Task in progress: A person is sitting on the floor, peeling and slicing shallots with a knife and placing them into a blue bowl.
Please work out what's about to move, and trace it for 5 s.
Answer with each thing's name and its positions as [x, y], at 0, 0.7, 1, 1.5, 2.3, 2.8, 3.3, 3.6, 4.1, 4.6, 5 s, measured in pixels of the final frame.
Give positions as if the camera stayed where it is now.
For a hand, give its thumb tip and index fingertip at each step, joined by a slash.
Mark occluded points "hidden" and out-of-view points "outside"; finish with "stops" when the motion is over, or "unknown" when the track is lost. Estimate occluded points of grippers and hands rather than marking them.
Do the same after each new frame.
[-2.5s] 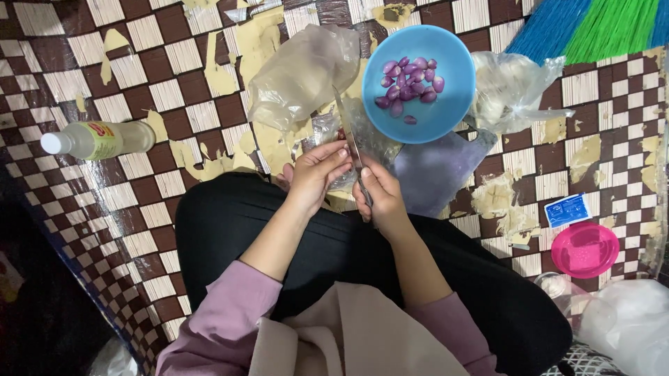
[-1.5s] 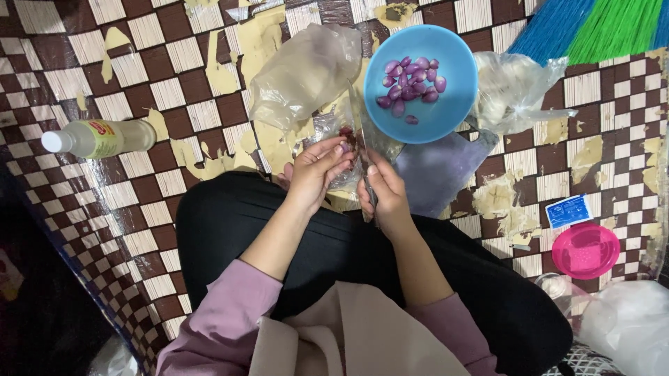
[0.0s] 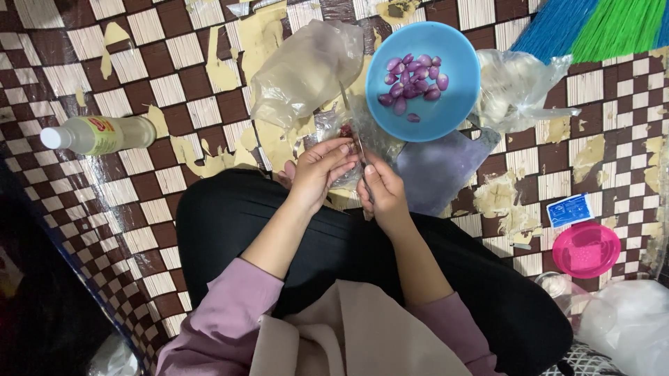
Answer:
small purple shallot: [350, 148] [348, 147] [332, 139] [334, 139] [340, 144] [344, 149] stops
left hand: [346, 149]/[349, 141] [345, 148]/[347, 139] [330, 141]/[330, 132] [330, 141]/[329, 133] [340, 145]/[340, 136] [345, 150]/[347, 140] stops
right hand: [372, 167]/[361, 149] [376, 166]/[368, 148] [370, 167]/[363, 152] [362, 173]/[353, 153] [363, 171]/[368, 143] [358, 173]/[353, 147] [363, 171]/[355, 149] [371, 169]/[358, 152] [360, 173]/[353, 148] [357, 171]/[350, 144] [372, 167]/[362, 149]

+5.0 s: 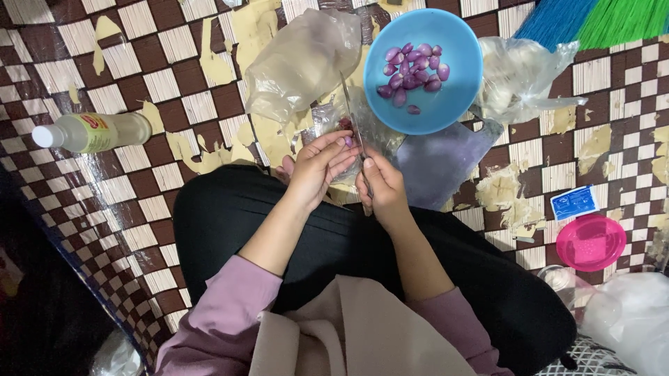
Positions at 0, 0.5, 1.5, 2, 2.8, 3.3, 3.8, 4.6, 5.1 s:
kitchen knife: [359, 141] [346, 143] [356, 141] [350, 144] [357, 139] [349, 141] [358, 140] [468, 126] [470, 126]
small purple shallot: [348, 141] [345, 144] [348, 141] [347, 143] [337, 134] [335, 134] [335, 134] [413, 90] hidden
left hand: [342, 140]/[348, 133] [347, 145]/[350, 134] [346, 144]/[347, 136] [345, 145]/[342, 135] [331, 135]/[335, 128] [330, 135]/[333, 129] [328, 132]/[334, 127] [420, 104]/[421, 74] [268, 131]/[273, 120]
right hand: [371, 161]/[361, 143] [357, 167]/[354, 141] [370, 163]/[359, 144] [360, 166]/[354, 143] [364, 164]/[363, 140] [357, 163]/[355, 141] [363, 164]/[364, 141] [468, 151]/[473, 129] [472, 151]/[470, 127]

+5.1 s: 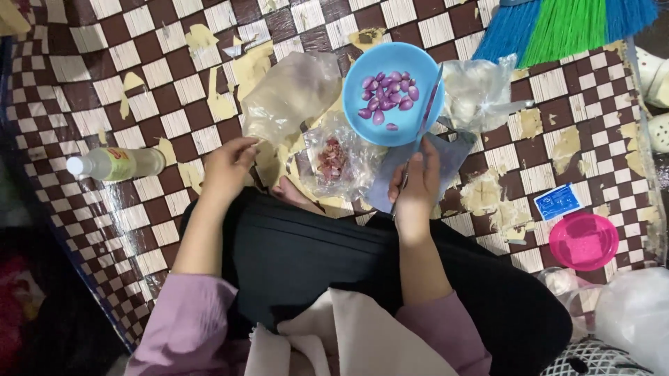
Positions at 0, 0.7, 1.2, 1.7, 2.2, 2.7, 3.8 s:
kitchen knife: [420, 136] [411, 131] [409, 126] [406, 124] [400, 132] [369, 139] [369, 134]
translucent plastic bag: [291, 96] [298, 83] [308, 68] [292, 94] [275, 112] stops
reddish shallot scrap: hidden hidden hidden hidden [266, 162] [314, 155] hidden
left hand: [252, 152]/[257, 143] [293, 88]/[297, 85] [325, 50]/[325, 41] [284, 112]/[281, 111] [269, 168]/[269, 157] [306, 156]/[306, 148] [332, 144]/[328, 139]
right hand: [423, 157]/[422, 137] [414, 152]/[413, 137] [411, 148]/[407, 133] [409, 146]/[405, 129] [399, 154]/[398, 136] [376, 156]/[375, 139] [374, 154]/[373, 139]

